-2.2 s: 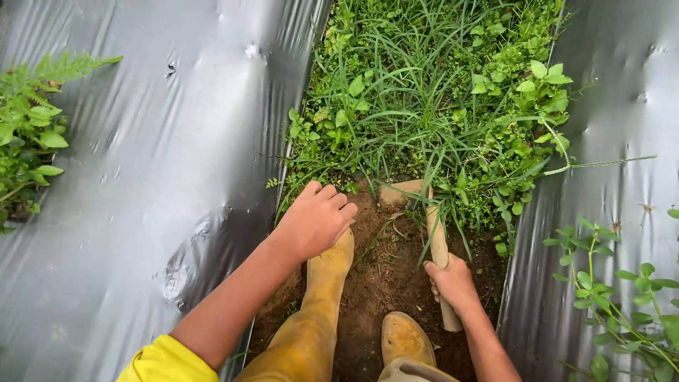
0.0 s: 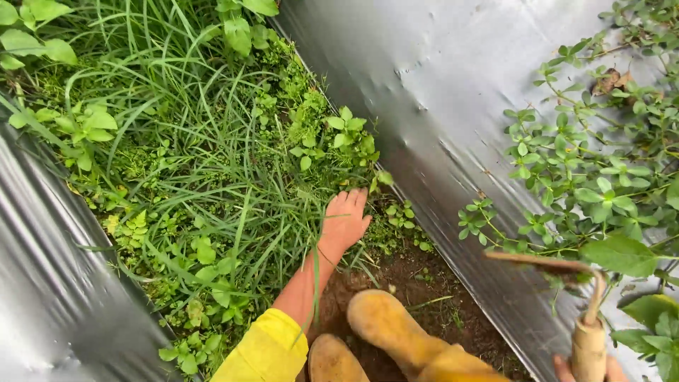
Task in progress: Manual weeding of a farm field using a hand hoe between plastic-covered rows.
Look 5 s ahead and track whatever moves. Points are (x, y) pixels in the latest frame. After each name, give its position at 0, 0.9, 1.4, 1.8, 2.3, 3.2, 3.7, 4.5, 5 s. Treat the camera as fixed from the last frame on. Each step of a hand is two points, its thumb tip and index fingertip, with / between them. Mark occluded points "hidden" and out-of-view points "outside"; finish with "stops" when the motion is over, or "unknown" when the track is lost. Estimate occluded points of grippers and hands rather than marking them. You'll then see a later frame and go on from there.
hand hoe with wooden handle: (589, 334) (360, 195) (353, 196) (345, 168) (321, 193) (342, 159) (317, 176) (312, 168) (324, 157)
clump of long-bladed grass: (292, 207) (307, 230) (308, 228) (310, 228) (302, 233) (309, 230) (300, 227) (303, 232) (306, 231)
left hand: (371, 215)/(364, 189) (348, 267)/(343, 252) (346, 262)/(341, 261) (334, 273)/(335, 279) (325, 255)/(334, 260) (338, 263)/(336, 276) (329, 265)/(335, 266) (324, 266)/(321, 272) (325, 275)/(319, 283)
right hand: (545, 342)/(573, 349) (368, 228)/(378, 230) (369, 229)/(375, 231) (350, 212)/(358, 216) (338, 224)/(343, 228) (343, 200)/(348, 201) (333, 209)/(339, 212) (329, 202)/(332, 204) (344, 198)/(345, 201)

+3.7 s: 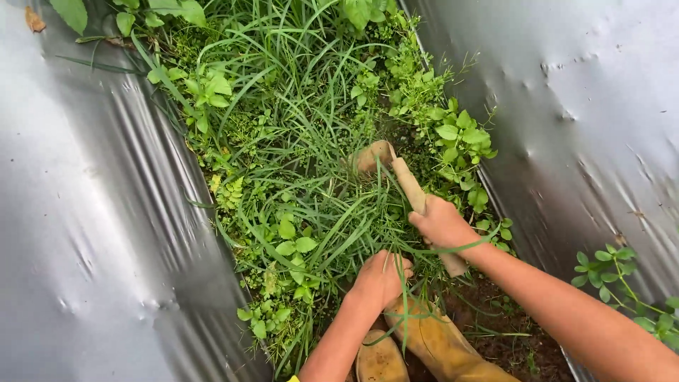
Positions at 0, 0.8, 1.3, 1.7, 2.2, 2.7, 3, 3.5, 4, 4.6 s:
hand hoe with wooden handle: (405, 175) (403, 166) (421, 158) (419, 180) (418, 168) (412, 170) (439, 124) (427, 139) (438, 138) (454, 135)
clump of long-bladed grass: (373, 221) (374, 224) (377, 223) (376, 225) (381, 217) (379, 216) (382, 219) (383, 220) (385, 224) (386, 236)
left hand: (400, 272)/(405, 274) (392, 268)/(388, 273) (390, 276)/(383, 283) (388, 270)/(388, 268) (393, 252)/(388, 260) (382, 245)/(356, 212) (380, 247)/(359, 223) (380, 249)/(361, 227) (372, 253)/(358, 234) (353, 253)/(337, 242)
right hand: (416, 214)/(421, 218) (414, 207)/(417, 209) (433, 207)/(434, 211) (436, 215)/(438, 216) (427, 207)/(433, 213) (423, 211)/(429, 216) (426, 187)/(428, 194) (419, 201)/(424, 209) (427, 200)/(429, 203) (436, 198)/(439, 204)

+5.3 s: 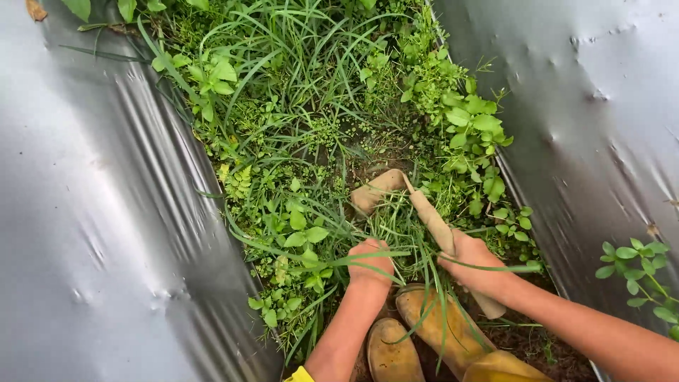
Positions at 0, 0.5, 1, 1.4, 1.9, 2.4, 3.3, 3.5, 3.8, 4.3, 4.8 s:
hand hoe with wooden handle: (424, 207) (420, 208) (415, 223) (445, 163) (466, 142) (480, 131) (433, 192) (473, 136) (408, 221) (421, 192) (410, 196)
left hand: (381, 255)/(372, 259) (385, 256)/(376, 261) (381, 255)/(378, 263) (381, 253)/(375, 257) (380, 253)/(377, 263) (378, 259)/(373, 270) (374, 271)/(378, 253) (376, 271)/(377, 262) (382, 271)/(380, 280) (382, 275)/(384, 287) (384, 269)/(384, 281)
right hand: (442, 245)/(446, 246) (439, 246)/(442, 245) (436, 261)/(444, 257) (435, 222)/(442, 226) (447, 208)/(453, 214) (453, 201)/(461, 205) (442, 254)/(449, 257) (435, 211)/(443, 211) (438, 277)/(441, 267) (441, 243)/(450, 240) (440, 245)/(445, 237)

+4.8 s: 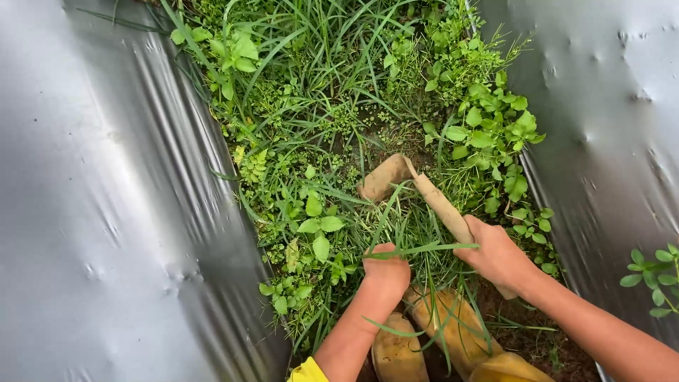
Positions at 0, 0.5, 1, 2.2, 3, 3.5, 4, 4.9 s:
hand hoe with wooden handle: (430, 191) (440, 165) (472, 122) (435, 177) (432, 181) (414, 184) (425, 178) (445, 209)
right hand: (459, 244)/(464, 235) (455, 229)/(468, 228) (462, 190)/(484, 196) (461, 239)/(455, 225) (456, 240)/(452, 234) (456, 237)/(461, 231) (455, 235)/(452, 226) (469, 271)/(466, 267)

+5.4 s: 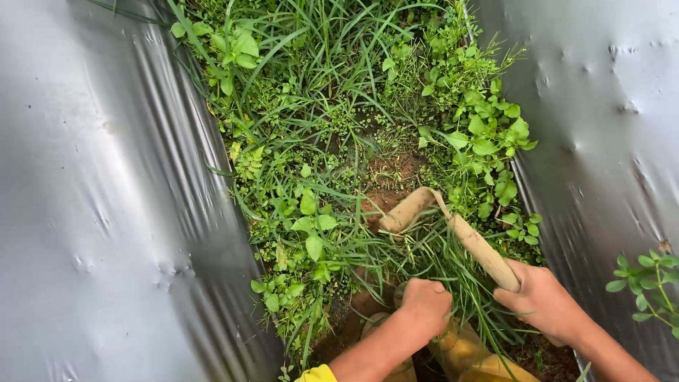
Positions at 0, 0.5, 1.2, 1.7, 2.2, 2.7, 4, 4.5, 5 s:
hand hoe with wooden handle: (463, 230) (488, 255) (503, 195) (501, 251) (526, 326) (534, 283) (528, 268) (463, 201) (435, 221)
clump of long-bladed grass: (446, 271) (464, 276) (482, 275) (488, 293) (499, 319) (517, 333) (529, 322) stops
left hand: (442, 309)/(437, 322) (437, 304)/(428, 313) (439, 285)/(444, 293) (434, 300)/(442, 302) (445, 316)/(453, 327) (493, 362)/(512, 365) (413, 255)/(404, 222) (391, 284)/(398, 287) (358, 235)/(349, 234)
right hand: (499, 293)/(512, 290) (496, 311)/(510, 314) (505, 259)/(522, 269) (511, 311)/(519, 314) (545, 371)/(531, 365) (538, 348)/(558, 346) (544, 335)/(551, 320) (463, 259)/(466, 259) (448, 276)/(454, 274)

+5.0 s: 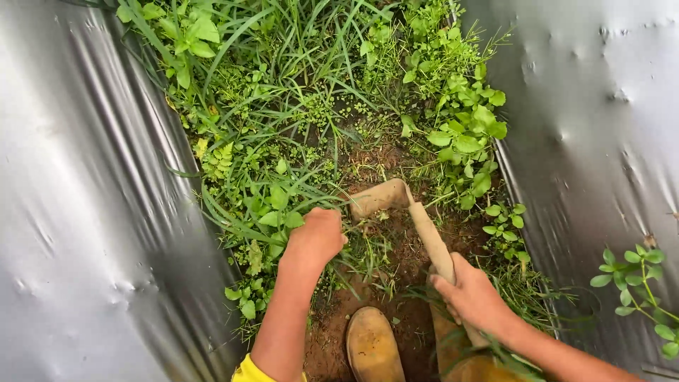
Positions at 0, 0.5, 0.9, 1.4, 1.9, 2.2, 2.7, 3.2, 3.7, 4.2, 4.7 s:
hand hoe with wooden handle: (422, 221) (438, 196) (431, 205) (439, 198) (415, 231) (429, 213) (442, 256) (402, 249) (478, 321) (509, 336) (501, 258)
left hand: (341, 236)/(333, 235) (334, 242)/(333, 232) (328, 250)/(337, 252) (328, 255)/(331, 260) (325, 251)/(331, 260) (325, 252)/(330, 260) (320, 260)/(321, 258) (318, 247)/(308, 223) (330, 244)/(334, 250) (412, 304)/(397, 298) outside/(467, 370)
right hand: (434, 278)/(440, 276) (436, 260)/(438, 260) (436, 269)/(442, 270) (440, 266)/(448, 267) (437, 286)/(443, 283) (441, 278)/(443, 272) (475, 310)/(487, 304) (433, 295)/(445, 292) (493, 381)/(496, 364) outside/(513, 369) (505, 330)/(514, 333)

